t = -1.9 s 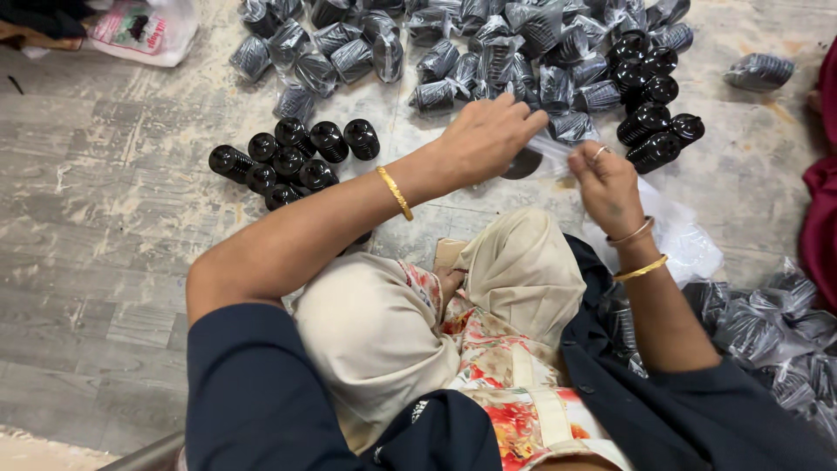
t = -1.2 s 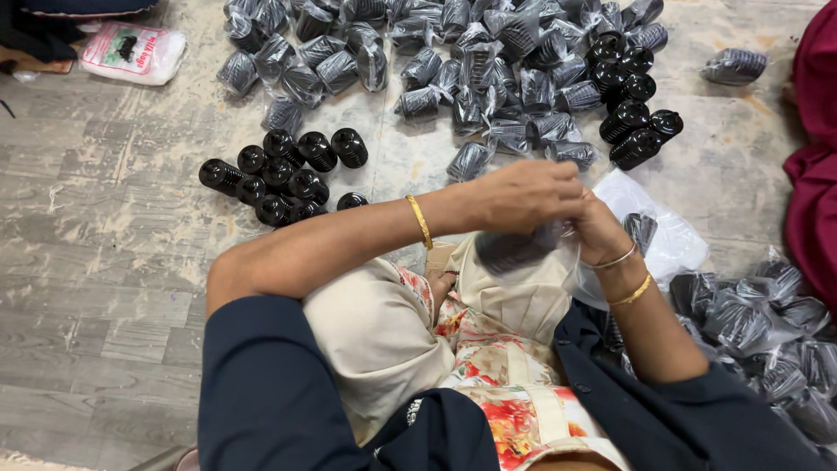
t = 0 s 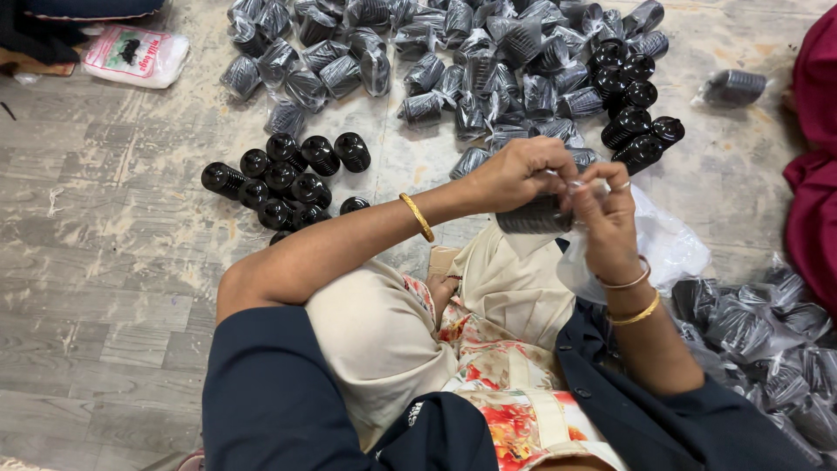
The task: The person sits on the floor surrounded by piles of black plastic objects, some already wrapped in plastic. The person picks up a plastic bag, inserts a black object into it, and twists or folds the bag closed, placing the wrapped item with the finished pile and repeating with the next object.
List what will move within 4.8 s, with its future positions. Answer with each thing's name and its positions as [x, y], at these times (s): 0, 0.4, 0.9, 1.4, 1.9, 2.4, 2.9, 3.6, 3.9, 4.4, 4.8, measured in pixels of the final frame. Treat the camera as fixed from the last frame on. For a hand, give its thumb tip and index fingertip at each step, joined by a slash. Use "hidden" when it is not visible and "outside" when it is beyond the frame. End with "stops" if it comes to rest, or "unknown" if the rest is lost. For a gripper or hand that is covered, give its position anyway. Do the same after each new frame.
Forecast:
bagged stack of black plastic pieces: [534, 216] [561, 201] [584, 184] [558, 197] [553, 200] [563, 196] [545, 186] [513, 151] [520, 206] [521, 225] [565, 195]
clear plastic bag: [578, 271] [578, 267] [642, 245] [575, 273] [645, 239] [565, 256] [564, 228] [557, 237] [548, 256] [571, 264] [640, 229]
left hand: [562, 186]/[566, 178] [554, 193]/[569, 179] [559, 194]/[577, 182] [552, 190]/[562, 173] [555, 184]/[559, 171] [553, 196]/[568, 178] [538, 172]/[541, 158] [530, 206]/[546, 200] [538, 181]/[545, 173] [532, 182]/[547, 180] [543, 182]/[542, 174]
right hand: [584, 187]/[586, 181] [563, 197]/[584, 183] [576, 182]/[595, 174] [572, 183]/[583, 163] [568, 182]/[585, 176] [581, 182]/[588, 177] [581, 161]/[587, 162] [573, 174]/[579, 169] [551, 187]/[559, 180] [563, 189]/[579, 160] [556, 180]/[582, 171]

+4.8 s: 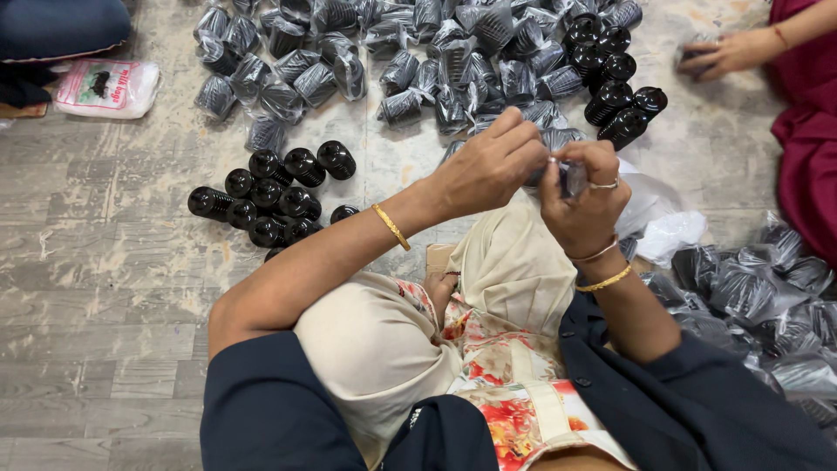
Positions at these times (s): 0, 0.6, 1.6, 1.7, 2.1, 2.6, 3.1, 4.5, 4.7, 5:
bagged stack of black plastic pieces: [560, 177] hidden [494, 69] hidden hidden hidden hidden hidden hidden hidden
clear plastic bag: [641, 203] [558, 244] [585, 127] [528, 125] [471, 155] [473, 194] [435, 223] [406, 235] stops
stack of glossy black plastic pieces: [344, 216] [344, 216] [344, 216] [344, 216] [351, 233] [392, 224] hidden [401, 225] stops
left hand: [536, 166]/[534, 158] [527, 177]/[538, 156] [480, 110]/[472, 103] [431, 92]/[420, 92] [359, 218]/[340, 200] [395, 232]/[389, 201] [424, 170]/[420, 171] [381, 214]/[385, 216] [389, 217]/[394, 218] [385, 203]/[390, 202]
right hand: [549, 162]/[575, 150] [546, 167]/[543, 157] [523, 64]/[525, 58] [531, 49]/[536, 36] [494, 136]/[501, 105] [467, 156]/[473, 142] [442, 165]/[450, 160] [414, 202]/[426, 213] [421, 200]/[426, 211] [422, 191]/[424, 198]

